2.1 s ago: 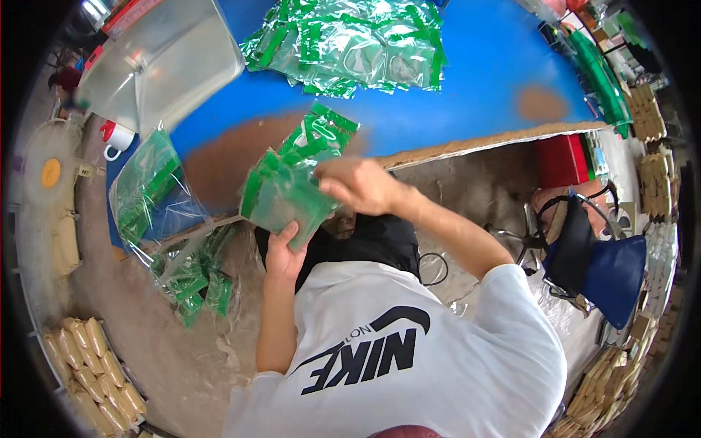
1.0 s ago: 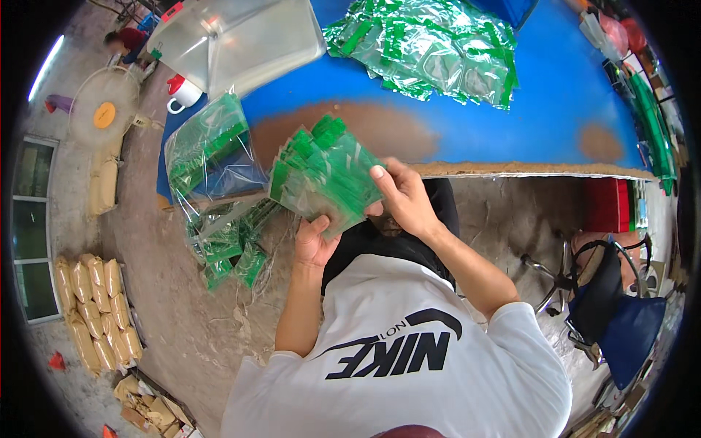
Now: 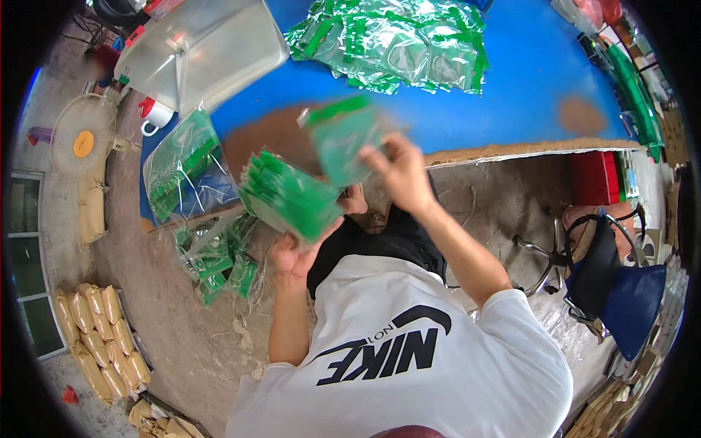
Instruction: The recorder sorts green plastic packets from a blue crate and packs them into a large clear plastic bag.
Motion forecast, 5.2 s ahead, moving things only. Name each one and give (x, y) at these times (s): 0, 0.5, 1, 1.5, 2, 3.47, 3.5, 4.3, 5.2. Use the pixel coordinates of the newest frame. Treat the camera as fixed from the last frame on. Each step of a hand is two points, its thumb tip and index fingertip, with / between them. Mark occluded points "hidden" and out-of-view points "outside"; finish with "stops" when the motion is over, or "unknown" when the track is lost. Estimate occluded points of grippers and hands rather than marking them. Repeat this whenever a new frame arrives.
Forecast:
stack of green packets: (289, 197) (295, 209) (306, 189) (298, 194) (298, 199) (308, 197) (310, 198) (291, 203) (294, 209)
green and silver packet: (346, 138) (378, 87) hidden hidden hidden hidden hidden hidden hidden
green and silver packet: hidden hidden hidden (373, 100) (338, 133) hidden hidden hidden hidden
green and silver packet: hidden hidden hidden hidden hidden (350, 60) (350, 62) (322, 145) (331, 88)
green and silver packet: hidden hidden hidden hidden hidden hidden hidden (351, 116) (353, 141)
left hand: (287, 235)/(299, 196) (297, 242)/(293, 217) (306, 221)/(303, 200) (303, 224)/(303, 200) (299, 234)/(297, 206) (306, 229)/(311, 201) (306, 231)/(311, 203) (286, 234)/(291, 204) (296, 246)/(294, 214)
right hand: (364, 150)/(367, 153) (362, 124)/(358, 100) (351, 127)/(338, 118) (340, 166)/(337, 148) (357, 175)/(348, 151) (346, 100)/(350, 75) (349, 91)/(358, 63) (341, 180)/(339, 145) (356, 121)/(356, 104)

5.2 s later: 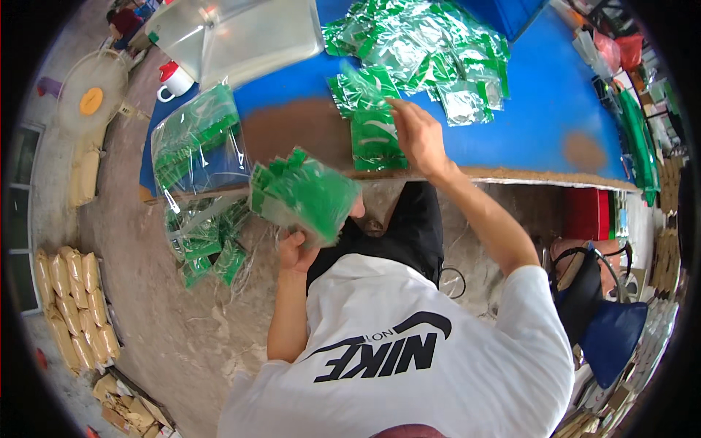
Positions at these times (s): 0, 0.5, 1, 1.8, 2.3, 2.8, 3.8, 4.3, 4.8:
stack of green packets: (303, 197) (292, 198) (299, 184) (336, 115) (333, 111) (345, 118) (358, 109) stops
green and silver packet: (377, 140) (376, 156) (315, 152) hidden hidden hidden hidden hidden hidden
left hand: (300, 235)/(302, 202) (284, 235)/(286, 201) (294, 232)/(293, 196) (342, 158)/(304, 101) (349, 150)/(322, 95) (358, 149)/(316, 91) (370, 142)/(346, 100) (362, 135)/(347, 102) (368, 137)/(348, 98)
right hand: (383, 122)/(386, 106) (397, 185)/(377, 153) (356, 132)/(364, 90) (349, 164)/(370, 80) (343, 149)/(364, 79) (351, 149)/(360, 102) (362, 148)/(369, 99) (359, 145)/(370, 100) (361, 154)/(363, 110)

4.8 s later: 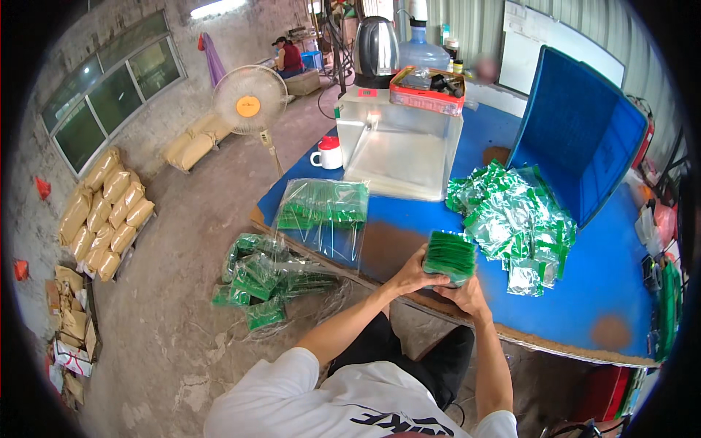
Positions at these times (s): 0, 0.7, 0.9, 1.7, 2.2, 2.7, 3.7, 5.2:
stack of green packets: (450, 257) (448, 264) (444, 260) (429, 286) (423, 321) (409, 329) (463, 269) (385, 232)
large clear bag of green packets: (322, 217) (322, 217) (322, 217) (322, 217) (322, 217) (322, 217) (321, 215) (379, 246)
left hand: (448, 280)/(447, 246) (451, 267)/(446, 216) (438, 290)/(440, 236) (419, 308)/(430, 278) (397, 322)/(415, 289) (393, 310)/(400, 312) (308, 249)/(310, 229) (395, 244)/(391, 242)
right hand: (436, 291)/(451, 259) (436, 292)/(458, 254) (434, 288)/(459, 250) (467, 281)/(439, 281) (431, 339)/(443, 311) (405, 351)/(437, 311) (455, 285)/(493, 267) (379, 224)/(398, 234)

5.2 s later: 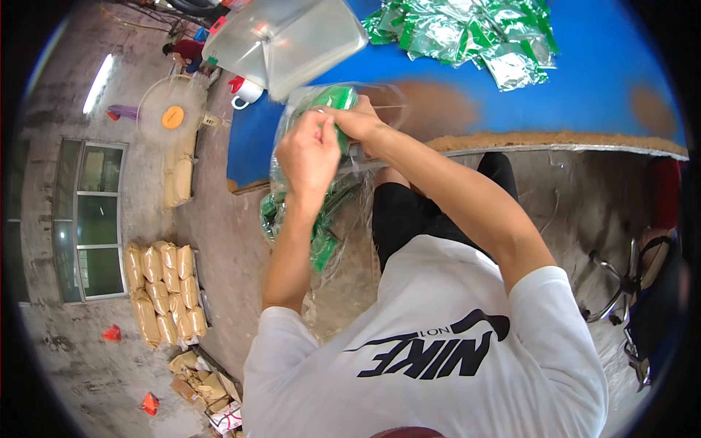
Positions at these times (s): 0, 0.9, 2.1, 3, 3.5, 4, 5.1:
stack of green packets: (334, 112) (339, 126) (369, 89) hidden hidden hidden hidden
large clear bag of green packets: (334, 129) (338, 136) (373, 111) (367, 113) (361, 114) (351, 116) (342, 122)
left hand: (330, 119)/(325, 120) (275, 138)/(296, 124) (341, 118)/(328, 87) (359, 201)/(342, 191) (351, 202)/(336, 197) (353, 202)/(337, 198) (330, 219)/(322, 215)
right hand: (315, 110)/(355, 104) (331, 102)/(355, 111) (379, 134)/(389, 87) (352, 176)/(336, 160) (366, 173)/(360, 162) (367, 128)/(363, 121) (342, 214)/(343, 208)

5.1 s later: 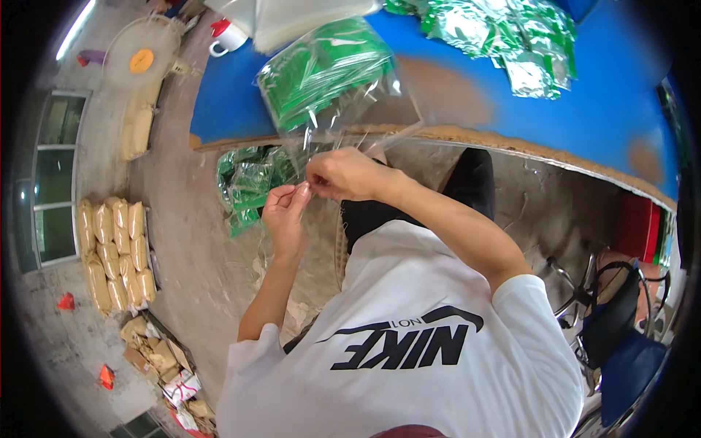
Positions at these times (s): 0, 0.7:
large clear bag of green packets: (332, 85) (370, 84)
thin adhesive backing strip: (318, 188) (596, 237)
left hand: (302, 191)/(293, 185) (334, 63)/(315, 30)
right hand: (318, 188)/(319, 180) (588, 269)/(584, 266)

